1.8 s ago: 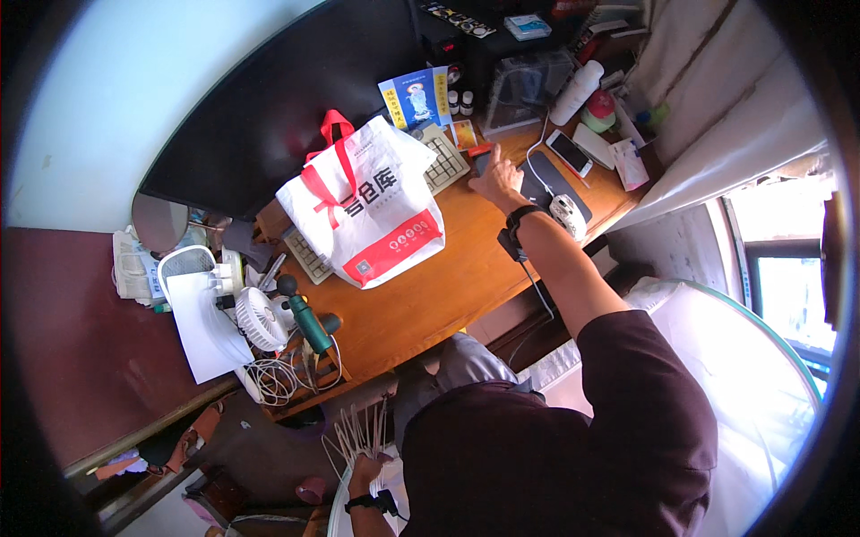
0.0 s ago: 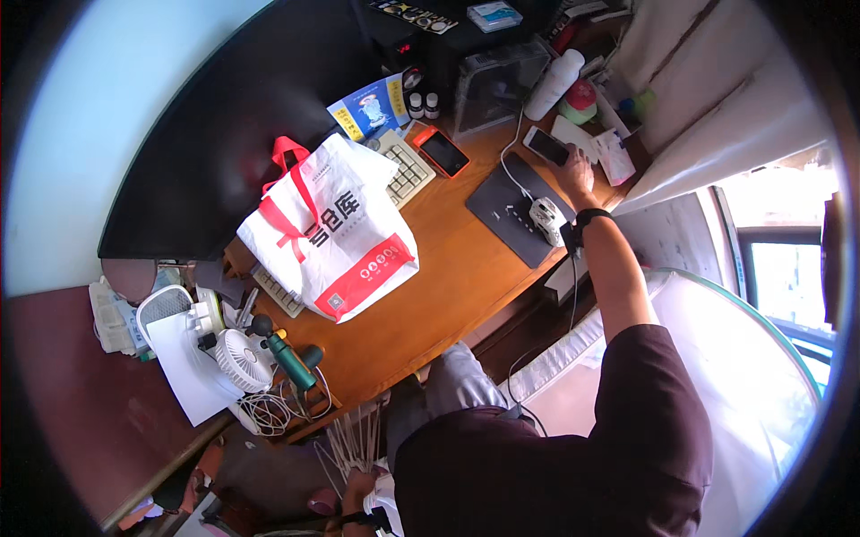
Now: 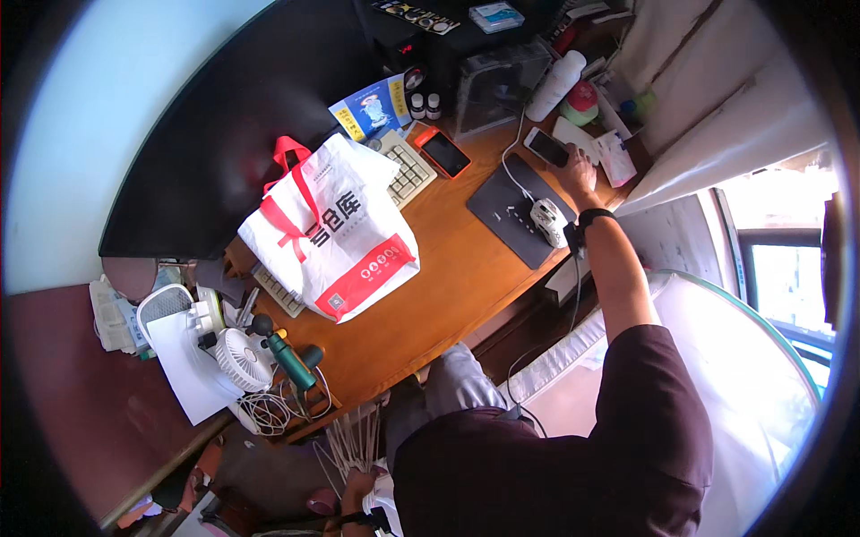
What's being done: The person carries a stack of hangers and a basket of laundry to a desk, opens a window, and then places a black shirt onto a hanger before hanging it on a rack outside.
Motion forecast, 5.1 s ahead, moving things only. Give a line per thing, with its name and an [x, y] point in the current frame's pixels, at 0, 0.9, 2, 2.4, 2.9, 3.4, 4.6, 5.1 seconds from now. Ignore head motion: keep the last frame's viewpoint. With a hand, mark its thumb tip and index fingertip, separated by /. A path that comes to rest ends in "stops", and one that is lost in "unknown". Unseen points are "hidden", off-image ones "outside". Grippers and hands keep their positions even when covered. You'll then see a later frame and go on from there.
white smartphone: [548, 148] [534, 145] [435, 151] [435, 153] [435, 153] [435, 153] hidden hidden
white power bank: [575, 137] [575, 137] [575, 137] [575, 137] [557, 140] [535, 150] [428, 146] [442, 155]
left hand: [376, 468]/[359, 471] [380, 472]/[375, 480] [378, 476]/[381, 471] [373, 482]/[366, 481] [373, 484]/[373, 479] [372, 472]/[367, 463] [366, 467]/[365, 467] [369, 457]/[371, 464]
right hand: [549, 166]/[568, 146] [537, 157]/[547, 141] [437, 151]/[455, 150] [545, 147]/[566, 122] [560, 165]/[568, 131] [534, 165]/[538, 147] [425, 166]/[448, 135] [534, 233]/[558, 210]

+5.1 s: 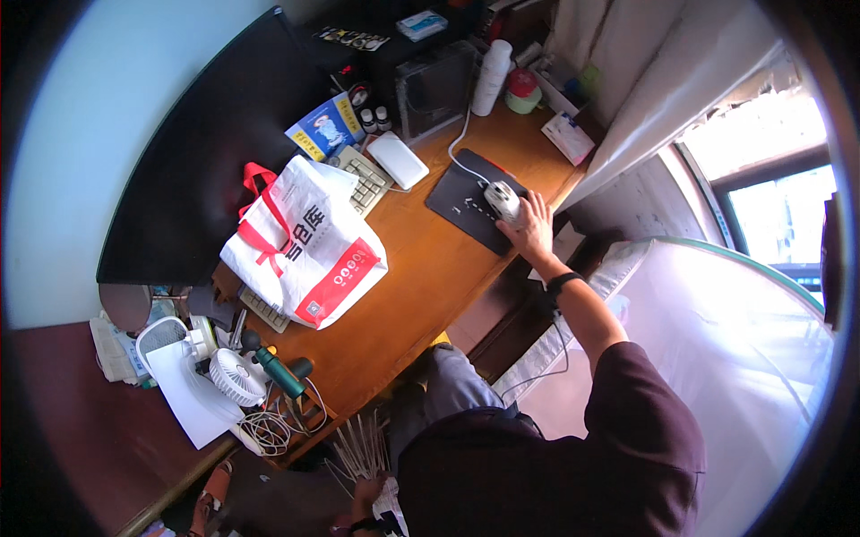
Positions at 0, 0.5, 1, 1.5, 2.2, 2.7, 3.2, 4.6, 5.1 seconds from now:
black mouse pad: [474, 201] [462, 195] [465, 191] [450, 195] stops
white wired mouse: [505, 203] [465, 187] [449, 195] [439, 198] stops
cream curtain: [658, 81] [658, 81] [658, 81] [658, 81] [658, 81] [658, 81] outside outside [633, 21]
sliding window pane: [752, 134] [752, 134] [752, 134] [752, 134] [752, 134] [752, 134] [752, 134] [752, 134] [772, 87]
bunch of white hangers: [363, 456] [358, 457] [362, 456] [362, 464] [373, 423] [434, 360] [483, 311] [569, 269] [603, 253]
left hand: [378, 473]/[381, 480] [374, 471]/[384, 474] [383, 474]/[375, 473] [379, 474]/[364, 481] [381, 443]/[384, 440] [427, 400]/[430, 400] [497, 322]/[501, 319] [563, 307]/[568, 313] [587, 283]/[591, 292]
right hand: [501, 224]/[522, 199] [452, 207]/[482, 189] [454, 210]/[475, 188] [474, 218]/[495, 189] [572, 238]/[596, 221] [738, 47]/[766, 64] unknown

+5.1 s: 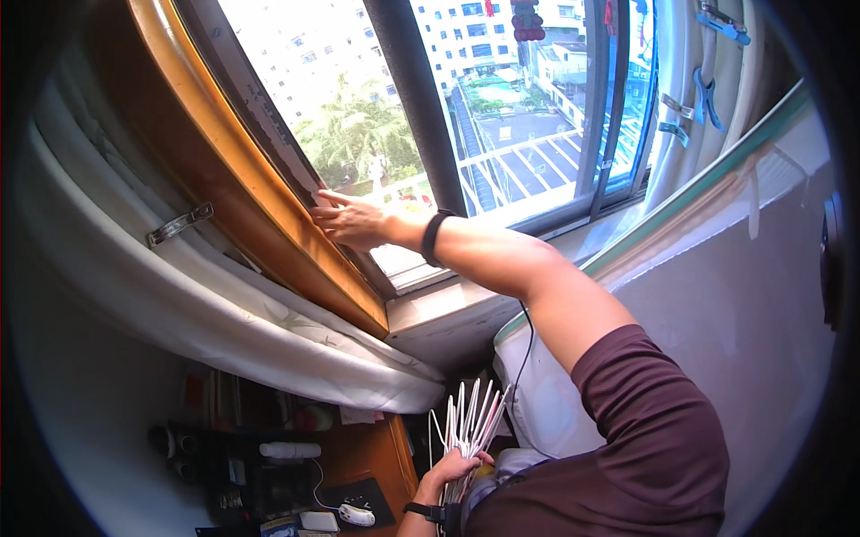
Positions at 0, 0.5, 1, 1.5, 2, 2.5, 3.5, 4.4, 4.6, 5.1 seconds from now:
sliding window pane: [343, 121] [414, 253] [437, 274] [463, 222] [527, 170] [553, 155] [558, 178] [575, 201] stops
bunch of white hangers: [466, 430] [438, 442] [419, 443] [426, 432] [435, 409] [436, 394] [438, 410] [397, 473] [406, 486] [426, 477]
left hand: [477, 463]/[489, 461] [450, 469]/[461, 466] [428, 463]/[439, 459] [440, 457]/[450, 455] [447, 432]/[457, 432] [449, 419]/[458, 417] [457, 427]/[463, 432] [427, 494]/[432, 497] [434, 500]/[438, 500] [434, 496]/[426, 490]
right hand: [341, 237]/[337, 233] [376, 203]/[364, 196] [403, 191]/[402, 171] [421, 183]/[405, 153] [493, 160]/[493, 149] [527, 149]/[529, 139] [544, 149]/[550, 135] [432, 328]/[423, 322] [446, 467]/[381, 472] [447, 480]/[421, 478]

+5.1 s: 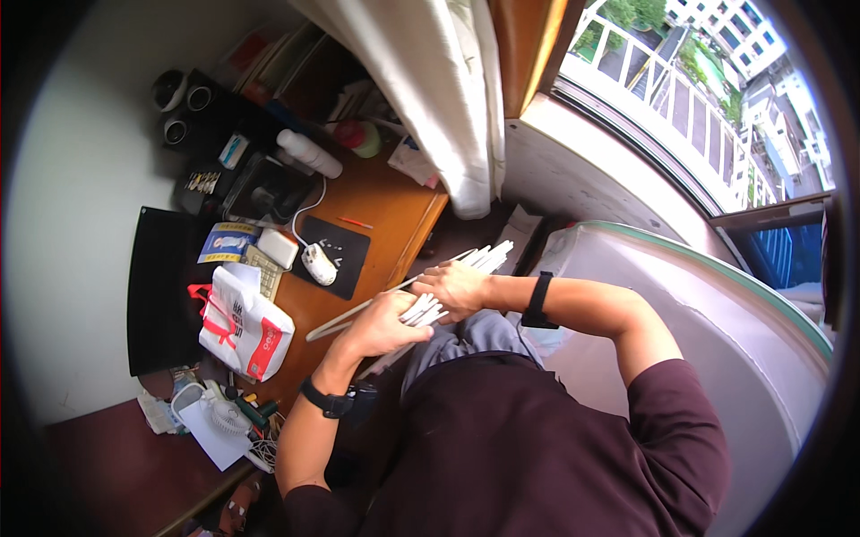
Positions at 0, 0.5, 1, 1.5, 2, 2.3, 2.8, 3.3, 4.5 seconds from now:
bunch of white hangers: [430, 298] [429, 276] [430, 232] [385, 195] [383, 187] [389, 190] [386, 197] [380, 199] [399, 177]
left hand: [426, 332]/[421, 315] [439, 293]/[430, 281] [401, 258]/[379, 205] [375, 335]/[367, 313] [387, 305]/[379, 283] [397, 291]/[393, 264] [417, 269]/[407, 238] [404, 257]/[389, 229] [364, 384]/[360, 372]
right hand: [440, 317]/[420, 293] [442, 287]/[417, 259] [451, 240]/[437, 219] [410, 192]/[402, 170] [403, 182]/[399, 163] [405, 181]/[403, 155] [399, 195]/[414, 152] [376, 187]/[389, 141] [376, 333]/[362, 334]

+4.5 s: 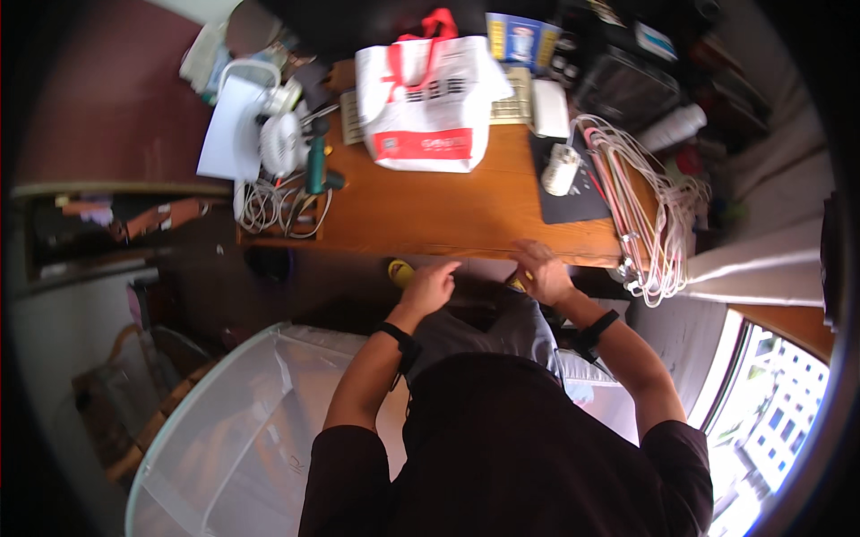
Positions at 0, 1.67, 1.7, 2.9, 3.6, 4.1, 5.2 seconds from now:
purple basket of dark laundry: hidden [279, 262] [279, 262] [246, 284] [268, 306] [345, 278] [449, 222]
left hand: [449, 279]/[457, 266] [311, 305]/[311, 304] [311, 305]/[312, 304] [250, 341]/[255, 341] [207, 308]/[217, 315] [239, 264]/[247, 290] [357, 201]/[341, 193]
right hand: [524, 269]/[515, 256] [304, 260]/[312, 248] [303, 257]/[312, 245] [273, 273]/[272, 270] [293, 298]/[294, 289] [418, 282]/[414, 274] [521, 213]/[521, 217]

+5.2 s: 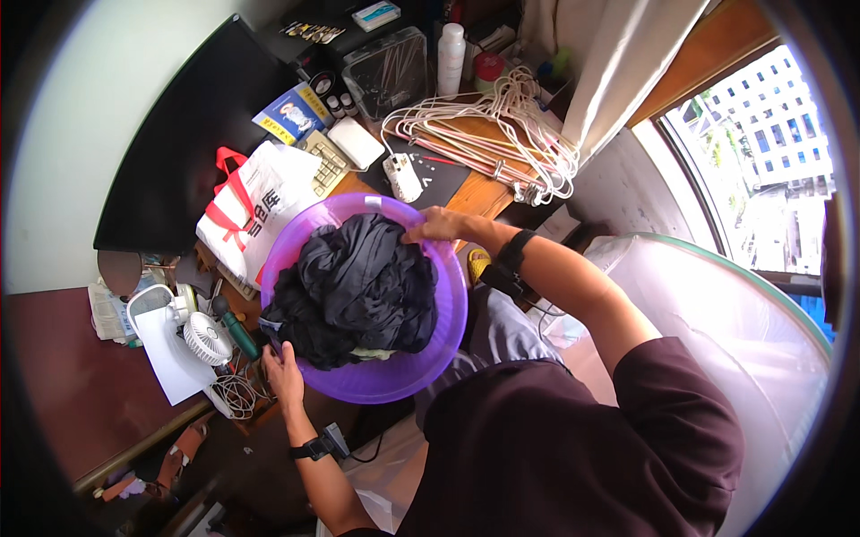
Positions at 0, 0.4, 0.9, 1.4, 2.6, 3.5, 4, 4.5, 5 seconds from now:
white hanger with metal clips: hidden hidden [486, 164] [485, 157] [391, 205] [436, 214] stops
white plastic hanger: hidden hidden hidden hidden hidden [484, 139] [484, 135] [506, 126] [491, 178]
left hand: [282, 344]/[269, 346] [330, 343]/[294, 326] [398, 300]/[372, 280] [410, 282]/[387, 264] [412, 301]/[394, 286] [382, 297]/[367, 286] [386, 291]/[373, 280] [376, 294]/[361, 280] [349, 298]/[315, 282]
right hand: [404, 238]/[411, 240] [497, 141]/[508, 140] [488, 134]/[492, 132] [462, 146]/[461, 140] [381, 205]/[382, 204] [479, 143]/[482, 129] [479, 135]/[477, 131] [523, 122]/[513, 108] [516, 167]/[510, 171]

